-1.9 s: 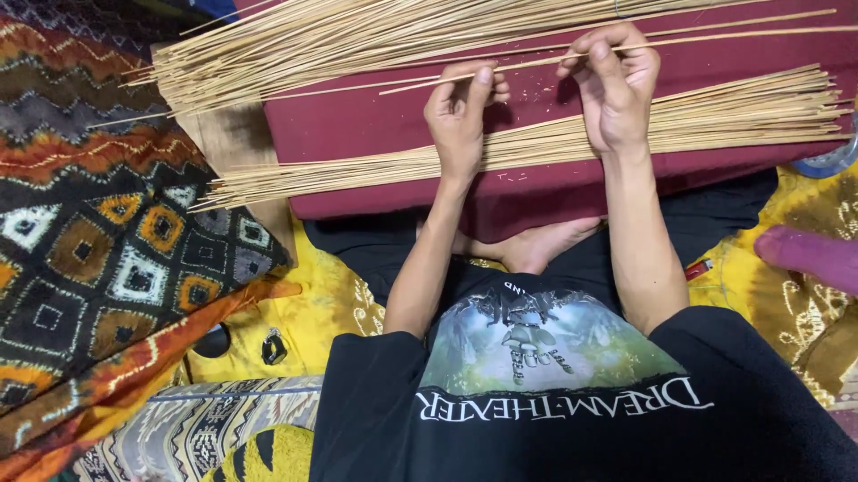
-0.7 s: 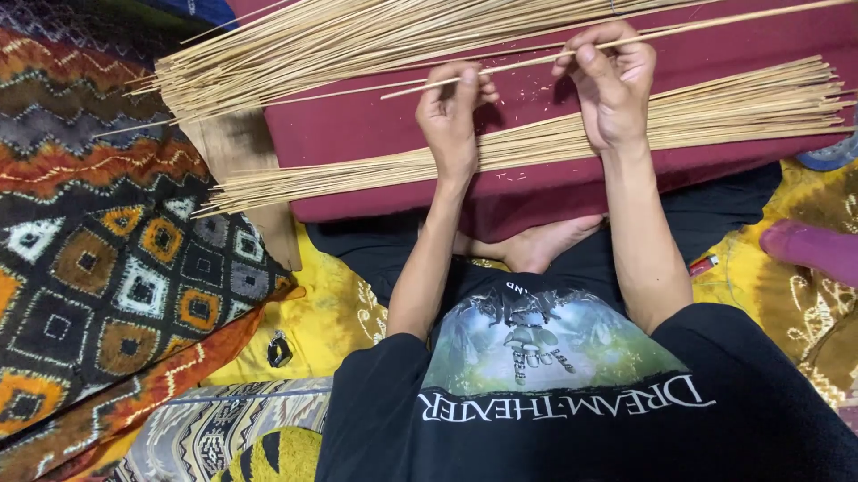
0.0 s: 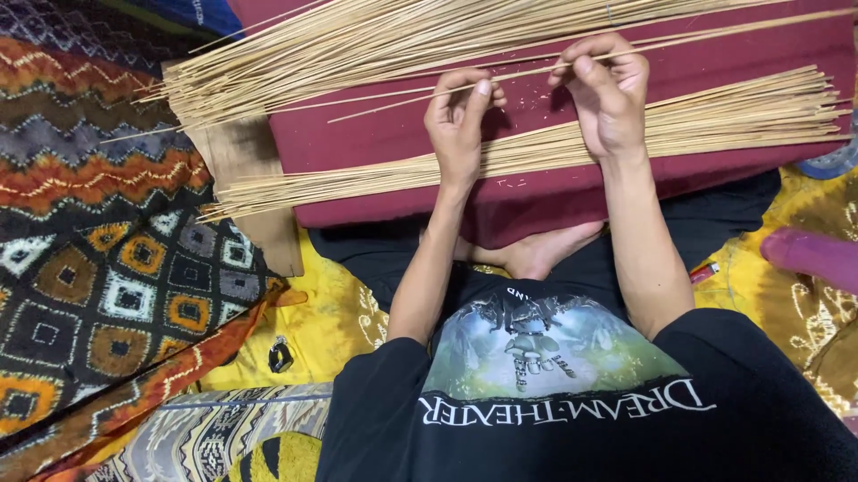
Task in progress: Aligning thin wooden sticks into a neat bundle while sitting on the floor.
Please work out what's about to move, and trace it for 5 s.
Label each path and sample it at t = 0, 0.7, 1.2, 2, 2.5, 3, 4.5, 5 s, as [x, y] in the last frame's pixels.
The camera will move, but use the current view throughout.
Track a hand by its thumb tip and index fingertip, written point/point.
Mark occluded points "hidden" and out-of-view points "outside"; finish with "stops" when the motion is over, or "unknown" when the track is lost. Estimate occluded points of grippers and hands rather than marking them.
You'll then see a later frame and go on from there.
thin wooden stick: [593, 58] [567, 56] [558, 65] [570, 50] [547, 69] [496, 80] [392, 60] [404, 46]
left hand: [485, 88]/[483, 75] [468, 83]/[470, 68] [487, 89]/[485, 74] [470, 77]/[472, 67] [490, 88]/[488, 73] [493, 89]/[489, 75] [467, 40]/[466, 31] [471, 35]/[471, 21]
right hand: [577, 64]/[576, 55] [591, 55]/[588, 45] [582, 64]/[583, 51] [587, 55]/[589, 41] [576, 69]/[575, 53] [584, 67]/[584, 53] outside outside

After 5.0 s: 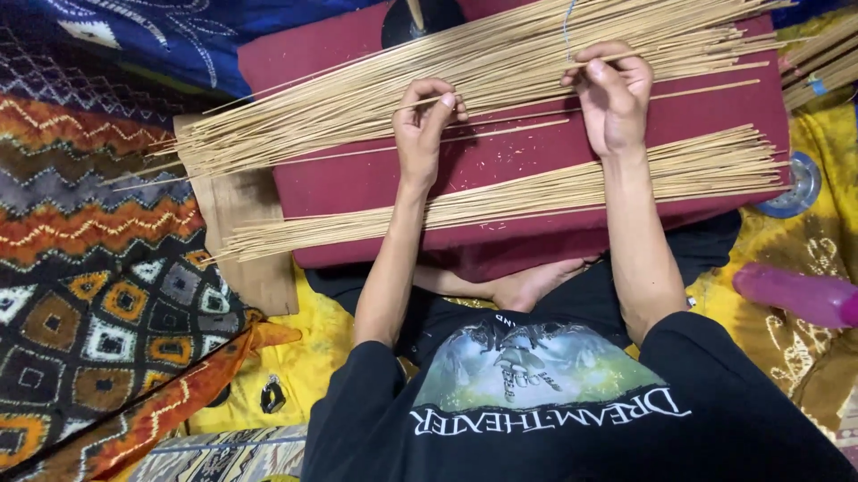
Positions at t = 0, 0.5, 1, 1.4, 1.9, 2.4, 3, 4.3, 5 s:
thin wooden stick: [394, 108] [393, 107] [384, 110] [381, 112] [371, 110] [370, 121] [373, 115] [378, 173] [400, 172]
left hand: [451, 99]/[451, 89] [440, 98]/[439, 89] [444, 104]/[438, 90] [441, 103]/[437, 89] [443, 101]/[440, 89] [448, 108]/[441, 98] [444, 103]/[439, 91] [493, 154]/[489, 143] [507, 163]/[505, 153]
right hand: [591, 66]/[589, 53] [633, 42]/[608, 45] [604, 71]/[597, 59] [608, 73]/[598, 60] [604, 69]/[597, 60] [592, 79]/[587, 64] [586, 68]/[584, 56] [551, 145]/[554, 130] [538, 161]/[541, 149]

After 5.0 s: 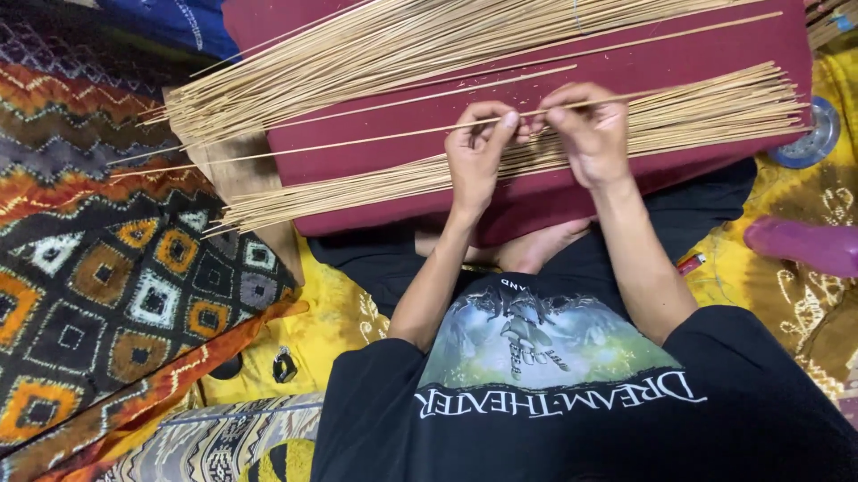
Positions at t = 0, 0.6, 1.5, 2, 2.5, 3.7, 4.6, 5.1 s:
thin wooden stick: [395, 135] [435, 122] [464, 106] [515, 131] [534, 123] hidden hidden hidden
thin wooden stick: [341, 114] [341, 114] [341, 114] [341, 114] [341, 114] [341, 114] [334, 126] [337, 134]
left hand: [514, 121]/[511, 109] [496, 114]/[492, 99] [457, 114]/[453, 101] [281, 175]/[293, 170] [273, 188]/[295, 201] [460, 133]/[454, 135] [493, 101]/[496, 89] [493, 97]/[495, 83]
right hand: [549, 117]/[552, 104] [614, 84]/[619, 70] [629, 70]/[631, 58] [848, 91]/[832, 77] [825, 74]/[804, 63] [554, 72]/[550, 59] [555, 92]/[552, 91] [577, 71]/[575, 59]

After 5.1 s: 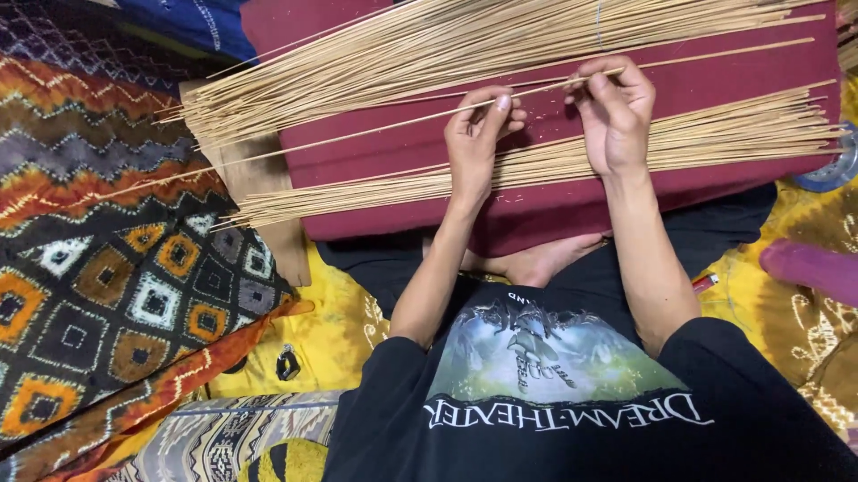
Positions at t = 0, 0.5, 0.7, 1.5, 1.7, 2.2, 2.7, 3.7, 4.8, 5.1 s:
thin wooden stick: [349, 137] [378, 126] [374, 131] [374, 127] [375, 133] [365, 132] [340, 134] [387, 136] [403, 121] [349, 86]
left hand: [505, 103]/[508, 89] [496, 108]/[496, 90] [508, 113]/[502, 90] [514, 109]/[513, 89] [515, 107]/[516, 99] [520, 115]/[518, 107] [538, 128]/[536, 130] [510, 110]/[509, 105] [516, 112]/[511, 94] [513, 110]/[513, 98]
right hand: [591, 80]/[590, 68] [600, 78]/[597, 68] [601, 79]/[598, 67] [601, 75]/[596, 66] [599, 78]/[594, 68] [610, 69]/[606, 61] [635, 56]/[627, 49] [607, 74]/[602, 64] [601, 75]/[598, 62] [619, 63]/[617, 54]

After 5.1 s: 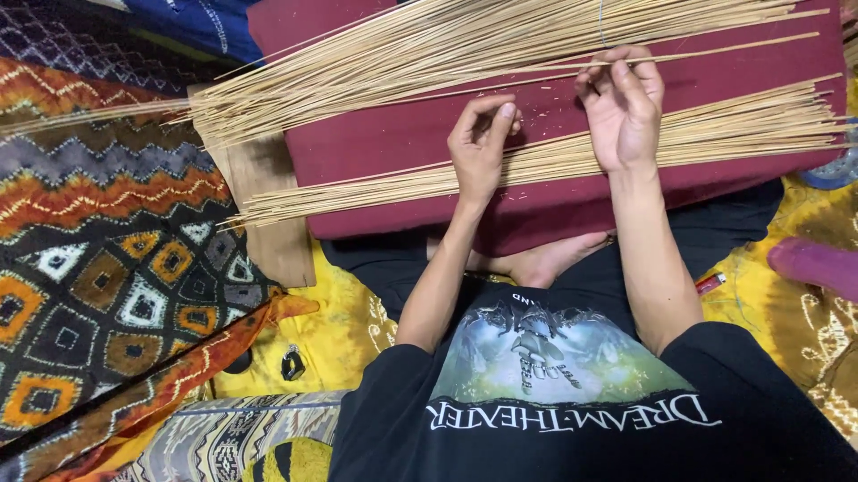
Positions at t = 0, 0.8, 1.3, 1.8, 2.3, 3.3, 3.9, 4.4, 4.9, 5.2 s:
thin wooden stick: [346, 88] [415, 115] [432, 115] [436, 110] [431, 95] [425, 114] [423, 115] [409, 121] [413, 118] [402, 129]
left hand: [511, 112]/[511, 100] [499, 108]/[496, 89] [491, 107]/[492, 91] [479, 105]/[495, 90] [515, 113]/[491, 77] [483, 106]/[482, 92] [462, 106]/[469, 97] [471, 106]/[479, 96] [472, 106]/[478, 96] [485, 108]/[490, 96]
right hand: [617, 65]/[615, 57] [579, 90]/[579, 75] [605, 76]/[605, 66] [604, 75]/[604, 63] [612, 71]/[613, 61] [592, 84]/[588, 73] [663, 58]/[599, 66] [610, 70]/[613, 70] [579, 87]/[583, 77] [589, 76]/[597, 73]

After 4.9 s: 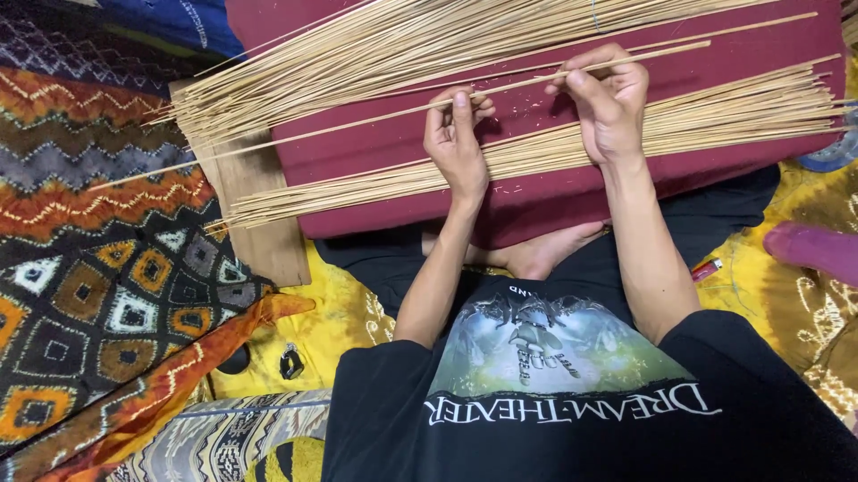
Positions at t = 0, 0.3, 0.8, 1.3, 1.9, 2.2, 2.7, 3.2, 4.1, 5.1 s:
thin wooden stick: [402, 112] [391, 124] [401, 114] [423, 112] [454, 100] [477, 94] [481, 98] [486, 93] [497, 88] [516, 90]
left hand: [462, 99]/[467, 89] [475, 101]/[480, 88] [466, 97]/[469, 85] [475, 94]/[482, 83] [474, 97]/[476, 84] [477, 97]/[479, 85] [492, 101]/[491, 84] [480, 100]/[481, 85] [491, 103]/[490, 83] [495, 104]/[492, 89]
right hand: [570, 77]/[574, 66] [580, 65]/[588, 62] [608, 49]/[580, 56] [572, 66]/[572, 52] [600, 60]/[599, 50] [591, 65]/[592, 55] [576, 78]/[576, 64] [577, 75]/[581, 60] [581, 82]/[587, 67] [576, 81]/[578, 64]

